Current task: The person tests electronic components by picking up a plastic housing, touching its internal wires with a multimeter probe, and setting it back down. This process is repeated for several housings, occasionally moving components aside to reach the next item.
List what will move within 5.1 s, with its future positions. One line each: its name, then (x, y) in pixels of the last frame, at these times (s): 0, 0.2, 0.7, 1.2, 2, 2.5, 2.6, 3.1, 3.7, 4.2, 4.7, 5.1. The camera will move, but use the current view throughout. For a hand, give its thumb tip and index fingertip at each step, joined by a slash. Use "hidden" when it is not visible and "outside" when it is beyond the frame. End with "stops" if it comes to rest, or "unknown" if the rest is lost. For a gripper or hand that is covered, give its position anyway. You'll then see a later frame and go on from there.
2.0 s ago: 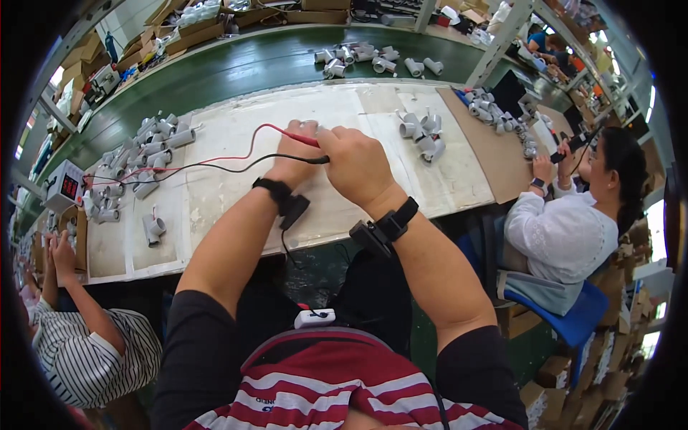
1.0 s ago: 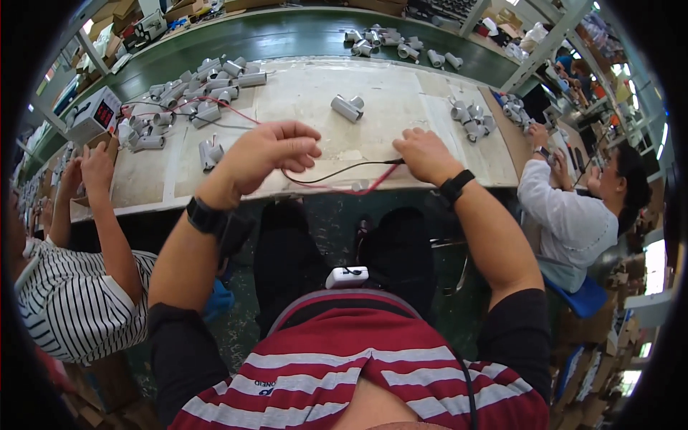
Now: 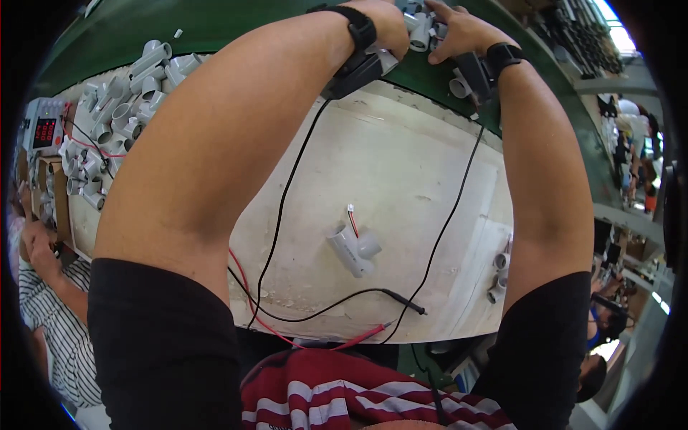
red and black test probes: (385, 317) (385, 317) (385, 317) (385, 317) (385, 317) (385, 317) (385, 317) (385, 317) (375, 321) (387, 290) (394, 294) (394, 305)
bunch of grey plastic housings: (419, 28) (414, 25) (390, 126) (389, 241) (389, 241) (347, 239) (343, 239) (351, 239) (351, 239) (351, 239) hidden hidden
bunch of grey plastic housings: (462, 86) (462, 86) (462, 86) (462, 86) (428, 190) (403, 188) (403, 188) (403, 188) (403, 188) (403, 188) hidden hidden
small cluster of grey plastic housings: (500, 275) (500, 275) (500, 275) (500, 275) (500, 275) (489, 255) (472, 245) (447, 260) (446, 240) (446, 240) hidden hidden
grey plastic housing: hidden hidden hidden hidden hidden hidden hidden (313, 248) (313, 248) (313, 248) (310, 249) (287, 279)
left hand: (396, 53)/(392, 15) (398, 45)/(396, 23) (374, 129)/(405, 77) (386, 153)/(406, 79) (385, 195)/(436, 152) (303, 206)/(320, 140) (312, 212)/(325, 148) (323, 211)/(292, 147) (292, 363)/(294, 363) (300, 345)/(301, 341) (320, 281)/(325, 266) (321, 267)/(322, 244)
right hand: (436, 57)/(434, 4) (420, 47)/(408, 1) (438, 152)/(410, 106) (481, 141)/(488, 83) (436, 227)/(443, 180) (501, 246)/(518, 227) (483, 238)/(502, 213) (447, 273)/(469, 246) (366, 326)/(367, 321) (401, 307)/(402, 299) (376, 294)/(380, 287) (378, 302)/(382, 294)

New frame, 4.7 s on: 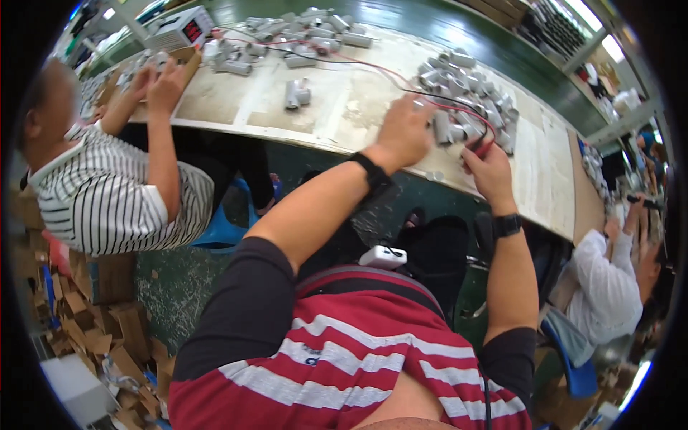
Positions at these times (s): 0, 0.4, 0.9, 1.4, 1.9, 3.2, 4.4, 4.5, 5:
red and black test probes: (478, 149) (481, 155) (476, 143) (433, 135) (420, 132) (427, 136) (419, 146) (421, 144) (433, 129)
grey plastic housing: (419, 110) (404, 127) (380, 152) (380, 160) (381, 161) (369, 133) stops
left hand: (427, 129)/(432, 109) (425, 128)/(425, 114) (384, 173)/(383, 141) (379, 172)/(382, 145) (379, 172)/(383, 142) (402, 158)/(401, 155) (389, 164)/(382, 148) (386, 163)/(378, 145) (366, 149)/(360, 116)
right hand: (466, 149)/(467, 148) (469, 152)/(470, 149) (460, 147)/(460, 147) (415, 134)/(413, 132) (400, 134)/(399, 134) (399, 134)/(402, 135) (396, 152)/(393, 148) (399, 149)/(396, 145) (413, 135)/(414, 135)

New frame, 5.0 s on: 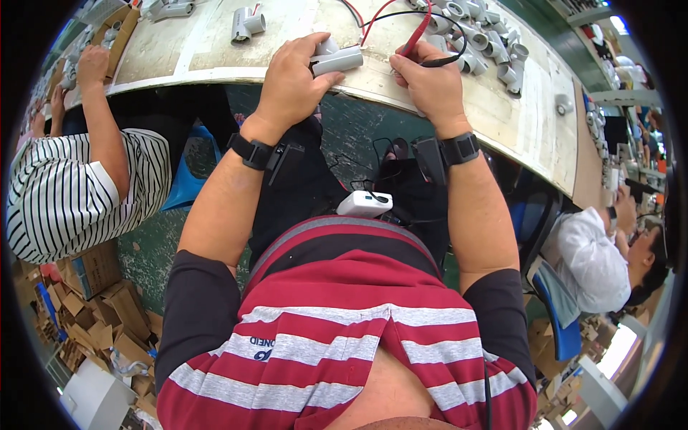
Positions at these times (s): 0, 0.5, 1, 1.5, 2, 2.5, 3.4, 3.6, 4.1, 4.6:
red and black test probes: (419, 52) (407, 50) (392, 48) (384, 42) (384, 43) (378, 41) (464, 16) (503, 21) (455, 45) (430, 52)
grey plastic housing: (337, 59) (329, 81) (331, 73) (326, 67) (319, 61) (336, 62) (263, 14) stops
grey plastic housing: (441, 55) (441, 55) (441, 55) (441, 55) (441, 55) (441, 55) (442, 55) (443, 55) (375, 78) (359, 81)
left hand: (334, 76)/(325, 38) (334, 96)/(328, 53) (336, 87)/(332, 47) (328, 80)/(329, 41) (322, 71)/(329, 30) (347, 82)/(348, 50) (322, 28)/(319, 8) (434, 72)/(430, 29) (371, 101)/(372, 49) (358, 89)/(347, 75)
right hand: (394, 59)/(395, 58) (379, 49)/(377, 45) (362, 54)/(363, 51) (355, 52)/(358, 52) (356, 51)/(358, 52) (355, 49)/(358, 48) (426, 15)/(423, 18) (475, 14)/(470, 13) (429, 42)/(425, 40) (400, 47)/(396, 47)

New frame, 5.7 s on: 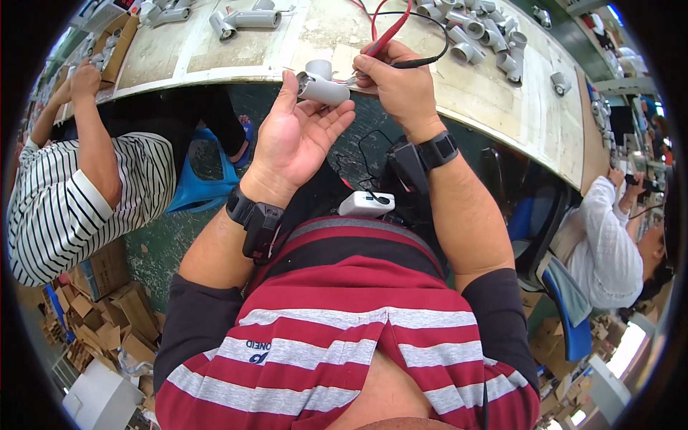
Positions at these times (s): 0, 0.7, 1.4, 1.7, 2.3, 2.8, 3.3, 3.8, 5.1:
red and black test probes: (387, 54) (388, 55) (382, 55) (377, 50) (371, 48) (373, 47) (373, 48) (395, 45) (509, 22)
grey plastic housing: (321, 86) (318, 84) (318, 85) (318, 85) (319, 85) (318, 86) (314, 83) (315, 81) (244, 10)
left hand: (280, 73)/(332, 86) (275, 72)/(332, 88) (277, 73)/(334, 88) (276, 73)/(334, 89) (276, 74)/(334, 90) (276, 76)/(332, 91) (272, 73)/(328, 87) (277, 67)/(315, 78) (403, 33)/(419, 17)
right hand: (358, 58)/(359, 55) (359, 58)/(359, 54) (352, 61)/(355, 57) (350, 60)/(353, 56) (347, 59)/(350, 56) (347, 59)/(349, 57) (347, 60)/(350, 58) (365, 49)/(364, 47) (482, 15)/(482, 18)

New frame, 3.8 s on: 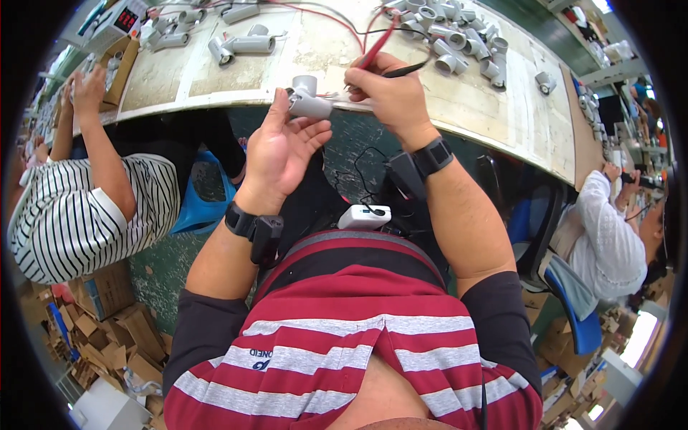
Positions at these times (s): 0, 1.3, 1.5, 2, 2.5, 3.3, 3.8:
red and black test probes: (381, 63) (485, 30) (470, 38) (440, 61) (437, 66) (404, 72) (403, 71)
grey plastic housing: (308, 102) (239, 36) stops
grey plastic housing: hidden (395, 38) (368, 50) (360, 59) (350, 68) (351, 93) (358, 95)
left hand: (273, 90)/(309, 99) (389, 51)/(402, 34) (365, 72)/(378, 48) (355, 73)/(357, 39) (342, 74)/(356, 42) (340, 96)/(362, 89) (348, 97)/(370, 90)
right hand: (353, 69)/(352, 68) (459, 26)/(459, 29) (444, 30)/(445, 34) (410, 62)/(407, 59) (410, 63)/(407, 60) (377, 78)/(376, 75) (376, 78)/(377, 78)

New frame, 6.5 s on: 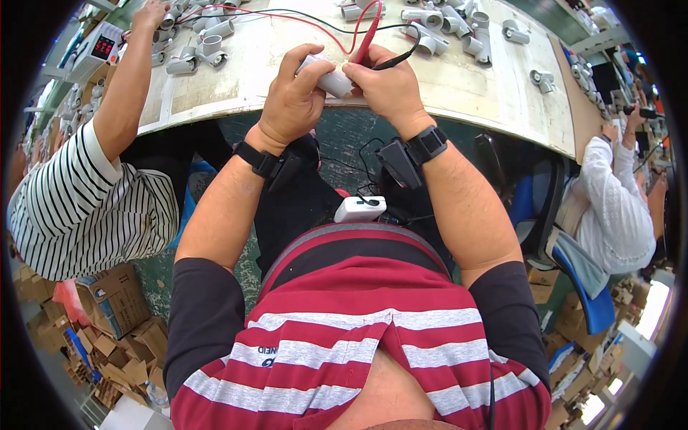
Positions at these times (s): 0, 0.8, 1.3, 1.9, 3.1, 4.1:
red and black test probes: (371, 56) (401, 59) (411, 59) (430, 26) (430, 43) (394, 56)
grey plastic housing: (327, 76) (291, 59) (228, 31) (218, 35) stops
grey plastic housing: (362, 11) (362, 11) (362, 11) (364, 3) (343, 42) (322, 110)
left hand: (314, 82)/(332, 64) (282, 63)/(288, 41) (246, 37)/(234, 16) (362, 10)/outside (356, 60)/(345, 46) (321, 114)/(328, 95)
right hand: (344, 67)/(347, 65) (376, 55)/(372, 52) (391, 53)/(385, 48) (397, 28)/(394, 21) (401, 37)/(396, 33) (365, 53)/(362, 55)

